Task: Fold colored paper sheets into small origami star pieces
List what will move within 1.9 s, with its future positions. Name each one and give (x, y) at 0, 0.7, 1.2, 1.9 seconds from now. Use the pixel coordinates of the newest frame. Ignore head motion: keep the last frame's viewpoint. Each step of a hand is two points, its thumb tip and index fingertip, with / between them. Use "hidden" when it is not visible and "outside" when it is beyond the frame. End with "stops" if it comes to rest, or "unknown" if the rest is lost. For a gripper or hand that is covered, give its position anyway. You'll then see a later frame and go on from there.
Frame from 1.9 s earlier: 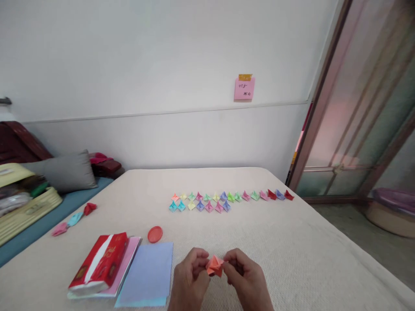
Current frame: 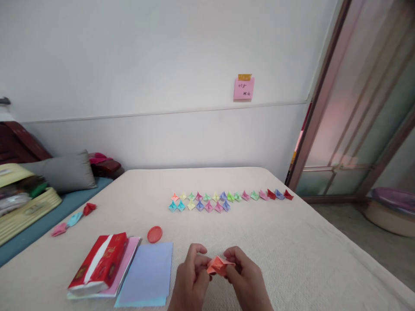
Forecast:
orange origami piece: (219, 266) (219, 262) (215, 263) (204, 261)
left hand: (210, 266)/(209, 256) (208, 266)/(223, 268) (206, 268)/(213, 274) (199, 262)/(203, 268)
right hand: (227, 265)/(225, 265) (225, 256)/(224, 268) (222, 258)/(222, 271) (224, 273)/(208, 266)

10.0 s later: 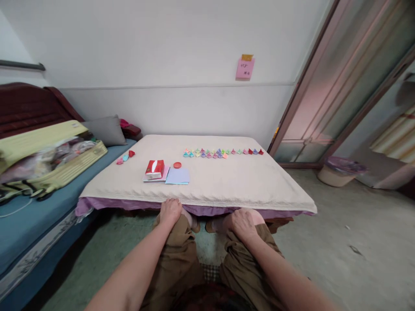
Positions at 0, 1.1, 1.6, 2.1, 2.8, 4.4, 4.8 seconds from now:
lavender paper sheet: (178, 175) (178, 175) (178, 175) (179, 173) (181, 167) (213, 164) (213, 165)
right hand: (233, 220)/(234, 214) (239, 211)/(237, 206) unknown

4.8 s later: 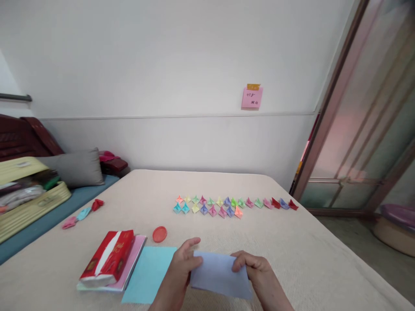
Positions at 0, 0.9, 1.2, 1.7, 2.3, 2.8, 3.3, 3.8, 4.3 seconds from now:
lavender paper sheet: (219, 275) (224, 258) (216, 255) (219, 263) (214, 256) (213, 249) (218, 252) stops
left hand: (200, 254)/(200, 239) (207, 247)/(207, 249) (214, 257)/(217, 263) (208, 250)/(211, 248) (209, 260)/(213, 255) (218, 265)/(218, 260) (218, 267)/(212, 261) (217, 265)/(210, 260) (217, 267)/(216, 272)
right hand: (242, 270)/(237, 273) (230, 252)/(228, 257) (227, 268)/(217, 257) (233, 255)/(232, 245) (236, 261)/(228, 250) (232, 258)/(232, 269) (233, 256)/(243, 269) (231, 256)/(242, 266) (227, 266)/(230, 251)

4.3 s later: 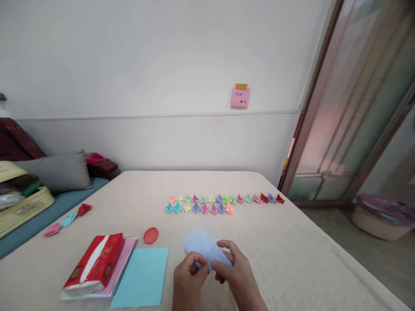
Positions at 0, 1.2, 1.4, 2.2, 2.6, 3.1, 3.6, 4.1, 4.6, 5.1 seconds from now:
lavender paper sheet: (206, 250) (214, 245) (215, 253) (209, 250) (214, 258) (210, 261) (210, 257) (207, 252) (208, 257) (212, 260)
left hand: (207, 263)/(205, 268) (203, 254)/(208, 255) (205, 257)/(210, 260) (205, 258)/(203, 252) (211, 266)/(211, 266) (212, 262)/(213, 257) (212, 266)/(211, 253) (206, 258)/(203, 245) (206, 256)/(198, 240) (207, 259)/(203, 243)
right hand: (215, 261)/(219, 247) (220, 259)/(219, 235) (221, 266)/(221, 232) (218, 258)/(220, 252) (217, 263)/(219, 262) (219, 265)/(218, 263) (223, 264)/(219, 251) (228, 259)/(223, 255) (227, 267)/(216, 257) (225, 264)/(214, 264)

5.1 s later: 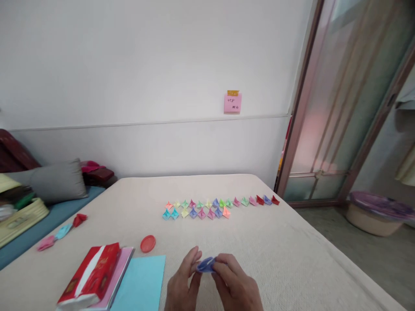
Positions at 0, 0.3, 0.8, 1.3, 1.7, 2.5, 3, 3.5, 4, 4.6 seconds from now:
lavender paper sheet: (207, 265) (211, 268) (203, 285) (205, 274) (205, 278) (207, 269) (206, 269) (210, 269) (210, 269) (210, 273)
left hand: (201, 264)/(198, 249) (197, 269)/(206, 253) (199, 286)/(201, 284) (203, 277)/(194, 256) (207, 277)/(202, 277) (203, 267)/(202, 272) (200, 269)/(198, 252) (201, 274)/(205, 273) (197, 276)/(203, 277) (203, 276)/(201, 263)
right hand: (219, 269)/(208, 270) (222, 278)/(215, 282) (219, 294)/(217, 295) (216, 278)/(218, 264) (211, 283)/(210, 261) (217, 267)/(217, 256) (217, 269)/(213, 253) (214, 273)/(212, 243) (217, 271)/(214, 249) (211, 281)/(200, 272)

